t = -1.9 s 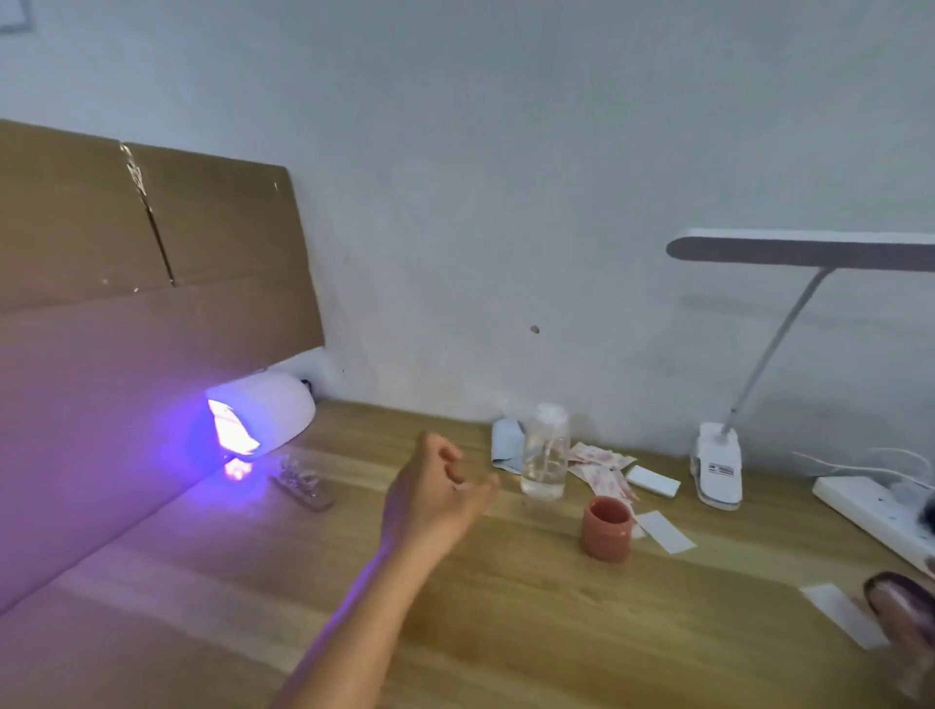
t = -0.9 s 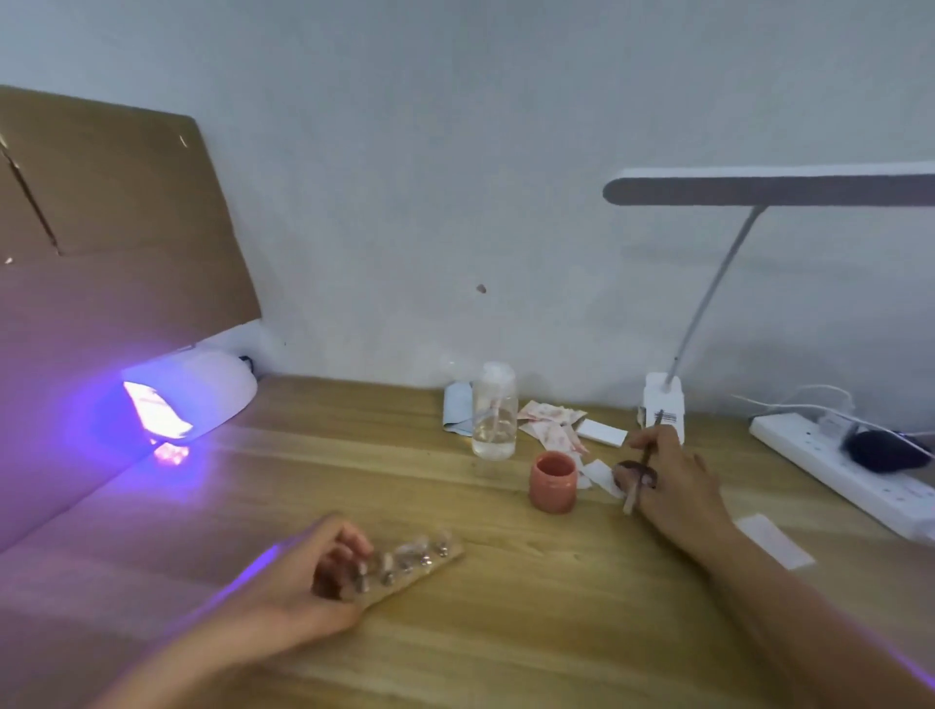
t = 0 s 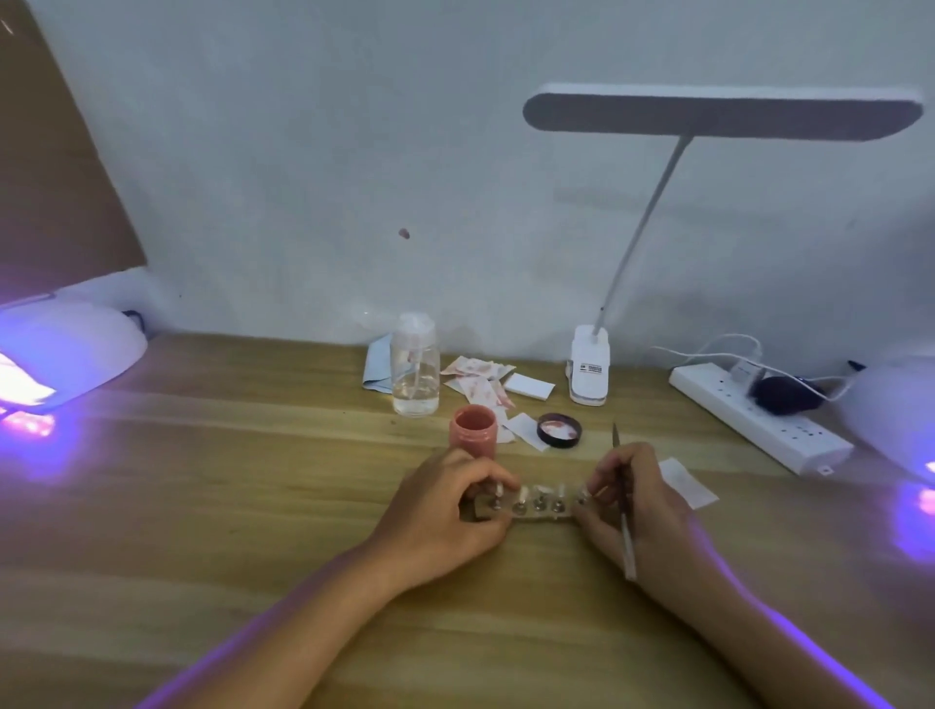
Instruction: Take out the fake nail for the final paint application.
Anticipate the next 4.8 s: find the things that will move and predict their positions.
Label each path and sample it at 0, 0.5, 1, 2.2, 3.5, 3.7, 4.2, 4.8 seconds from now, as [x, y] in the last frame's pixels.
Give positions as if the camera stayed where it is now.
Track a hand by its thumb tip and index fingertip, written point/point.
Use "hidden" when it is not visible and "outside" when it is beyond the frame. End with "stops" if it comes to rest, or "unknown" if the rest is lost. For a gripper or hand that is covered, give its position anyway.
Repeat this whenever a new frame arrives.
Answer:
clear nail stand base strip: [532, 507] [542, 506] [544, 507] [528, 503] [437, 490] [440, 486] [437, 496] [411, 474]
fake nail on small metal stand: [580, 500] hidden hidden [563, 495] [476, 487] [478, 481] [478, 486] [507, 473]
thin nail brush: [622, 504] [618, 502] [606, 508] [608, 506] [523, 494] [547, 497] [559, 486] [545, 473]
left hand: [511, 517]/[525, 485] [530, 515]/[525, 504] [541, 516]/[524, 505] [523, 518]/[521, 493] [448, 508]/[454, 475] [484, 494]/[447, 471] [462, 512]/[462, 480] [426, 488]/[429, 468]
right hand: [574, 517]/[596, 475] [564, 515]/[593, 473] [556, 512]/[582, 472] [566, 513]/[579, 472] [472, 506]/[499, 462] [505, 491]/[530, 455] [513, 484]/[511, 452] [501, 486]/[520, 454]

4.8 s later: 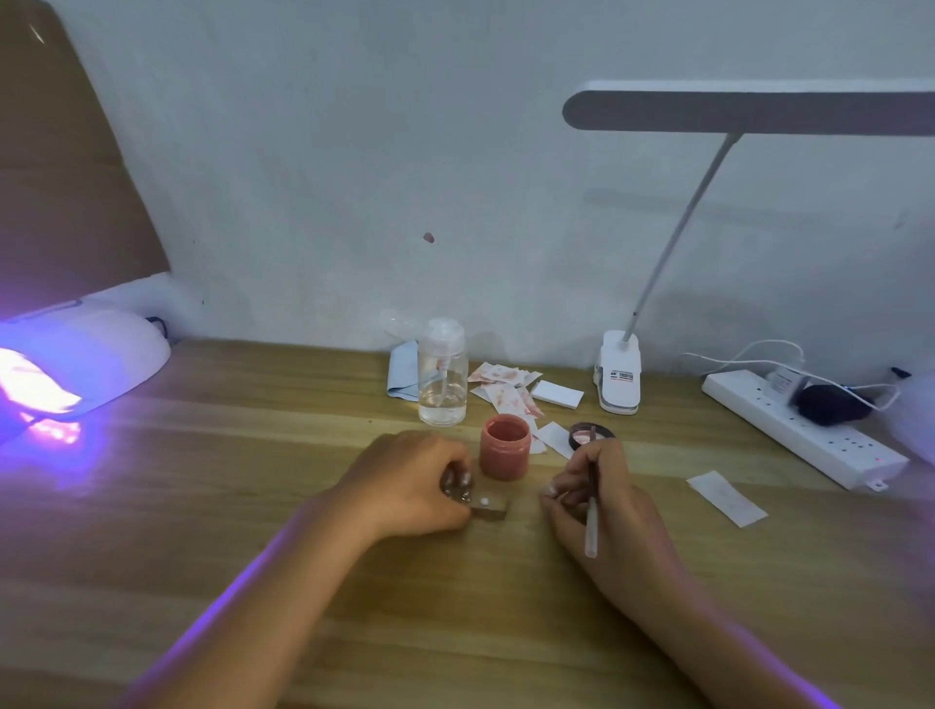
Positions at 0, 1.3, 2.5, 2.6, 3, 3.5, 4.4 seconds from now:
clear nail stand base strip: [459, 497] [410, 490] stops
fake nail on small metal stand: [552, 493] [539, 504] [524, 487] stops
thin nail brush: [593, 494] [629, 479] [586, 465] [584, 466] [578, 463] [581, 463] [631, 478]
pink gel jar: [504, 446] [504, 446] [520, 442] stops
left hand: [465, 507]/[467, 486] [551, 512]/[531, 506] [531, 497]/[537, 503] [532, 498]/[536, 504] [529, 493]/[535, 496] [528, 502]/[533, 498] [524, 501]/[523, 492]
right hand: [545, 506]/[567, 473] [595, 447]/[593, 435] [552, 454]/[561, 459] [552, 454]/[562, 459] [543, 453]/[554, 452] [550, 449]/[557, 448] [573, 451]/[572, 461]

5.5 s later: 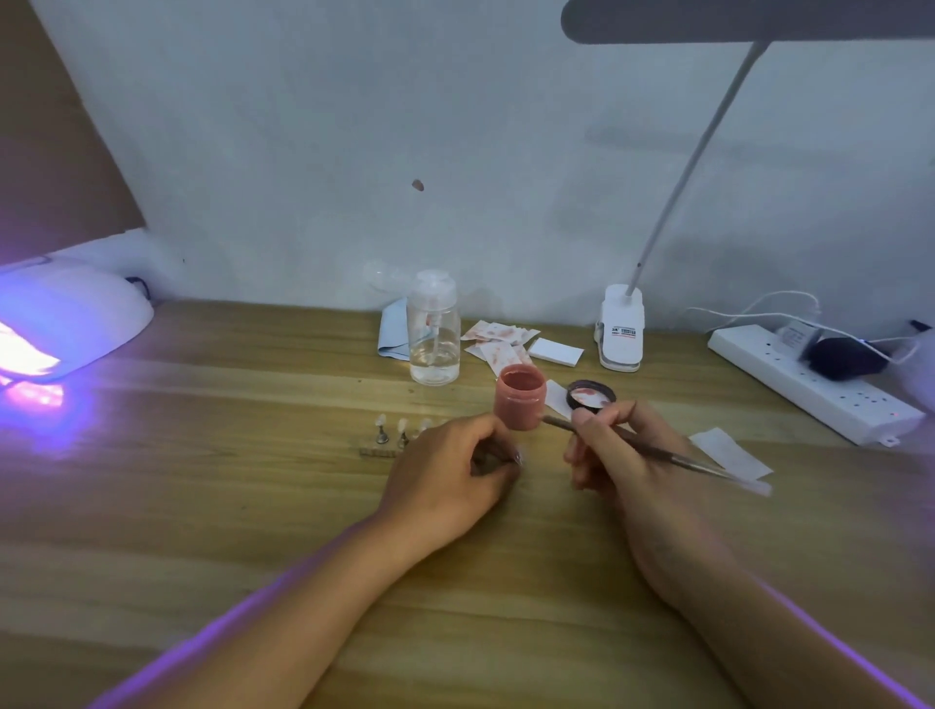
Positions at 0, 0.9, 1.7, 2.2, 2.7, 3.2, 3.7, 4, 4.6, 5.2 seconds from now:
thin nail brush: [653, 453] [639, 468] [637, 475] [639, 475] [646, 465] [642, 466] [640, 466] [638, 465] [639, 426] [578, 362]
right hand: [570, 419]/[587, 434] [563, 446]/[584, 454] [555, 446]/[574, 451] [556, 448]/[575, 453] [574, 444]/[593, 457] [571, 445]/[589, 457] [570, 442]/[588, 454] [567, 440]/[583, 453] [594, 395]/[572, 389] [549, 354]/[562, 363]

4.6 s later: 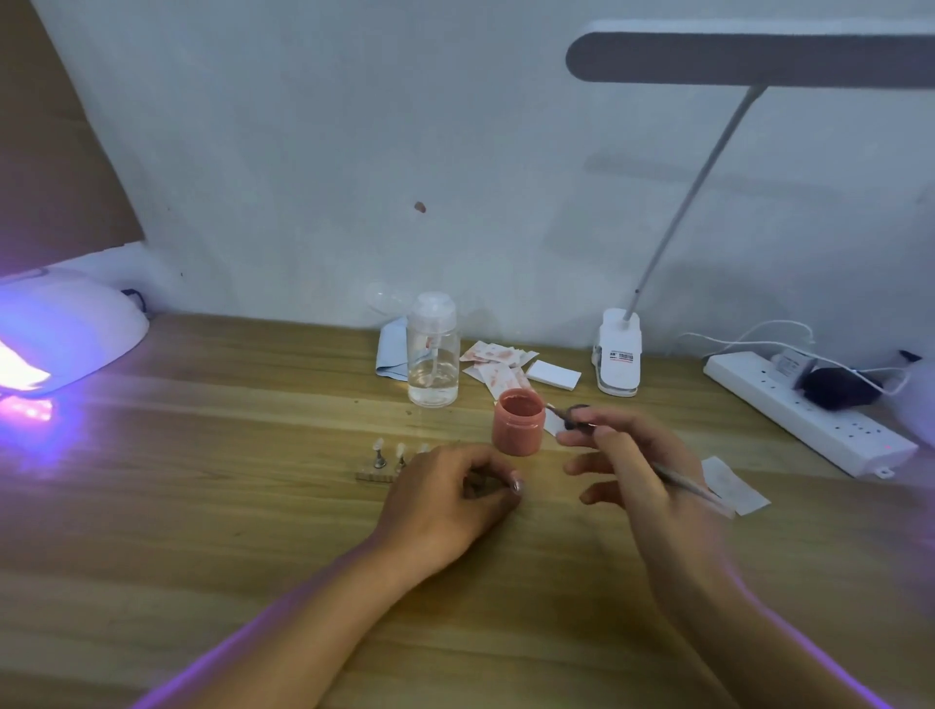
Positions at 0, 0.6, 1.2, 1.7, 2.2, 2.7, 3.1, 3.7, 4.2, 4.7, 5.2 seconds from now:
thin nail brush: [641, 460] [579, 391] [643, 515] [641, 523] [639, 527] [644, 531] [643, 530] [641, 531] [639, 461] [575, 391] [669, 494]
right hand: [596, 428]/[575, 421] [551, 383]/[563, 392] [578, 485]/[590, 499] [569, 493]/[586, 506] [566, 502]/[585, 502] [567, 504]/[586, 503] [569, 506]/[585, 503] [568, 507]/[585, 504] [587, 440]/[571, 426] [546, 389]/[551, 395] [604, 456]/[602, 468]

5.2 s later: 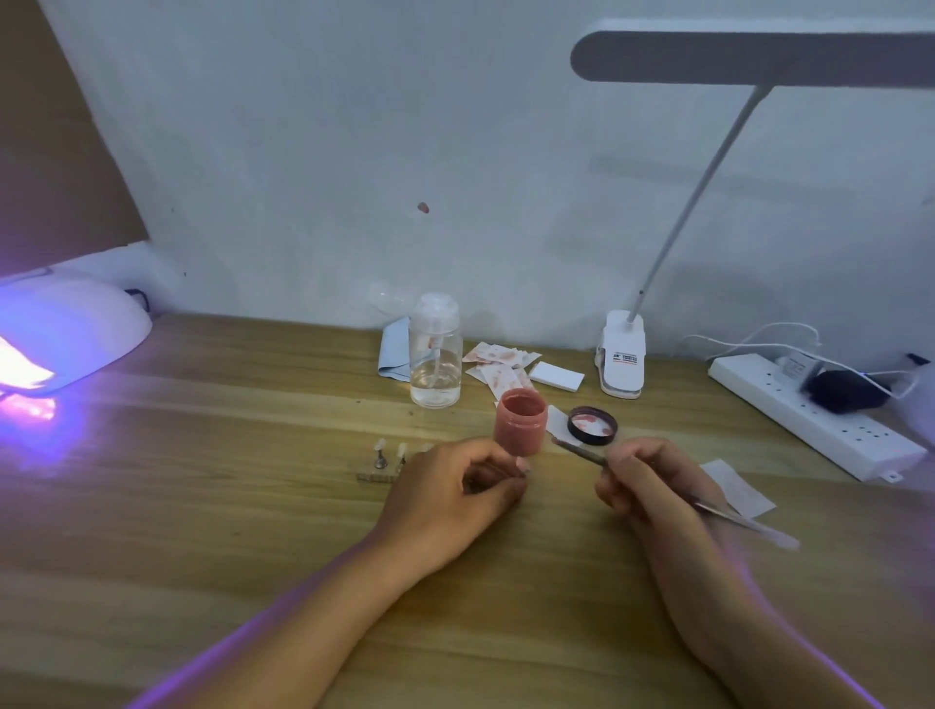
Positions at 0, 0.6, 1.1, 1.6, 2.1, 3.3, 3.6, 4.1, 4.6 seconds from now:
thin nail brush: [672, 493] [652, 505] [654, 502] [645, 503] [641, 440] [655, 493] [650, 493] [652, 505] [651, 509]
right hand: [607, 454]/[604, 467] [580, 471]/[598, 491] [591, 462]/[604, 487] [574, 466]/[591, 488] [599, 418]/[585, 412] [594, 468]/[612, 489] [592, 464]/[606, 488] [584, 483]/[598, 484] [583, 489]/[598, 480]

